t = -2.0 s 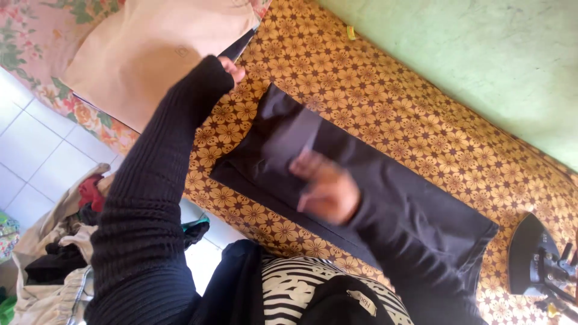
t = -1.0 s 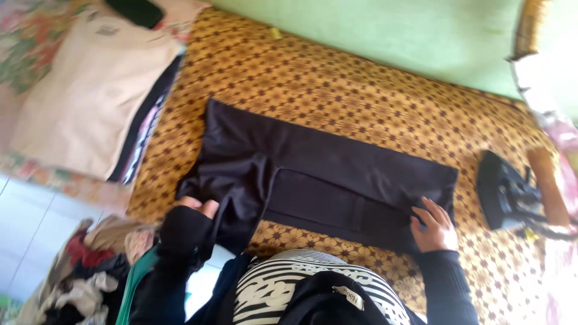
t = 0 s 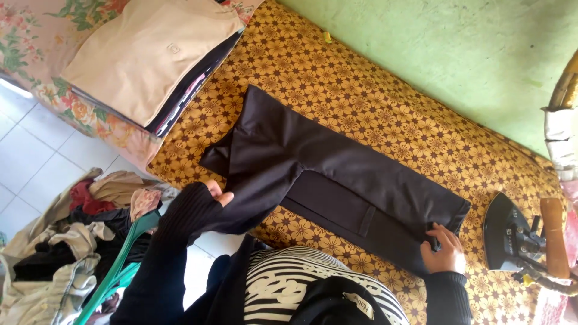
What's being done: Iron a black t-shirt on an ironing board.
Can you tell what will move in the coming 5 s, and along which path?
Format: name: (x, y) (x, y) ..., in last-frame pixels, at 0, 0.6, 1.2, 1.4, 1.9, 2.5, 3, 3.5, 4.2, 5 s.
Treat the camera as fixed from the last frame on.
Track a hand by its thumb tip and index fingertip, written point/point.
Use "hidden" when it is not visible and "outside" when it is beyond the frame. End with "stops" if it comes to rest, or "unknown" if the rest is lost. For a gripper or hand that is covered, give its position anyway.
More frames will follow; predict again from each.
black t-shirt: (330, 181) (317, 182) (312, 188) (316, 187) (312, 191) (314, 185) (309, 182) (315, 190) (320, 186) (320, 186)
black iron with wooden handle: (519, 237) (519, 237) (519, 237) (519, 237) (506, 246) (425, 214) (394, 190) (312, 135) (262, 109) (369, 167)
left hand: (228, 199)/(227, 190) (248, 77)/(242, 83) (237, 88)/(230, 87) (238, 90)/(230, 91) (240, 92)/(234, 93) (241, 90)/(232, 88) (242, 87)/(236, 85) (248, 89)/(243, 89) (214, 95)/(210, 87) (259, 105)/(259, 85)
right hand: (432, 239)/(432, 233) (445, 198)/(452, 193) (459, 205)/(465, 199) (418, 211)/(438, 194) (526, 238)/(560, 243) (446, 209)/(448, 201) (405, 179)/(406, 170) (314, 120)/(316, 114) (271, 91)/(272, 84) (381, 153)/(381, 150)

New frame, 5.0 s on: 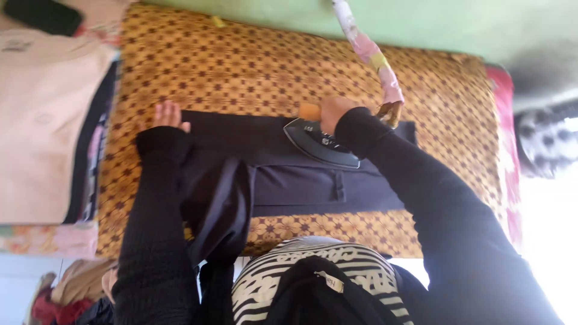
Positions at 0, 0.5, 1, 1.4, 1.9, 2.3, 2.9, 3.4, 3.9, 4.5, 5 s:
black t-shirt: (275, 165) (275, 165) (275, 165) (276, 157) (306, 169) (319, 154) (313, 162) (307, 164) (294, 163) stops
black iron with wooden handle: (322, 140) (437, 159) (452, 139) (466, 136) (466, 136) (466, 136) (466, 136) (466, 136) (466, 136) (466, 136) (455, 140)
left hand: (187, 125)/(175, 105) (186, 132)/(173, 112) (172, 158)/(150, 128) (166, 246)/(165, 254) (210, 283)/(217, 268) (168, 174)/(189, 179) (218, 130)/(203, 130) (214, 125)/(202, 118) (227, 138)/(221, 113) (268, 160)/(259, 131) (233, 165)/(211, 143)
right hand: (328, 121)/(326, 117) (451, 141)/(454, 135) (455, 118)/(471, 110) (393, 126)/(400, 119) (250, 306)/(238, 273) (257, 176)/(250, 173) (332, 135)/(339, 130) (336, 140)/(346, 130) (271, 218)/(263, 186) (375, 136)/(394, 116) (465, 124)/(475, 120)

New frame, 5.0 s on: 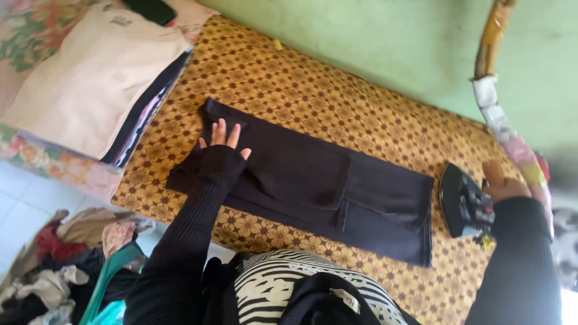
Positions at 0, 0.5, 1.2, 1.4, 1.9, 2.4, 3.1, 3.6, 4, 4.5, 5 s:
black t-shirt: (307, 183) (307, 183) (307, 183) (307, 183) (307, 183) (307, 183) (307, 183) (307, 183) (307, 183) (284, 149) (255, 147)
black iron with wooden handle: (470, 200) (331, 153) (214, 124) (225, 136) (280, 188) (320, 157) (444, 201) (486, 199) (489, 192) stops
left hand: (248, 151)/(236, 125) (176, 183)/(160, 171) (175, 176)/(155, 163) (172, 175)/(157, 163) (221, 121)/(214, 103) (222, 118)/(219, 100) (247, 124)/(236, 98) (292, 167)/(291, 140) (308, 169)/(306, 142) (322, 173)/(321, 148) (315, 153)/(315, 133)
right hand: (483, 188)/(495, 187) (342, 135)/(351, 128) (220, 105)/(222, 99) (230, 112)/(233, 102) (287, 171)/(284, 164) (332, 140)/(334, 136) (468, 188)/(474, 185) (503, 187)/(520, 186) (412, 186)/(437, 170) (401, 193)/(417, 192) (337, 118)/(345, 93)

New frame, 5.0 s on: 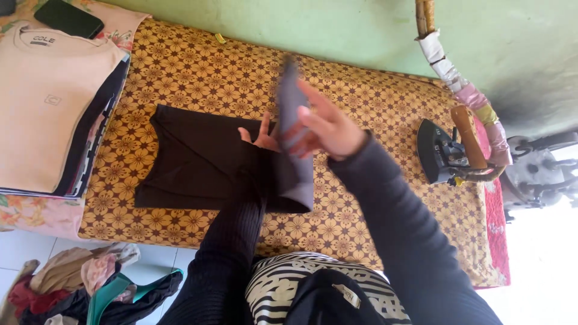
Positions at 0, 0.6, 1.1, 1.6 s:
black t-shirt: (235, 158) (255, 162) (253, 172) (249, 172)
left hand: (295, 151)/(290, 132) (235, 137)/(237, 123) (204, 157)/(207, 125) (197, 146)/(201, 123)
right hand: (309, 112)/(310, 87) (287, 155)/(303, 133) (282, 155)/(301, 134) (282, 157)/(301, 135)

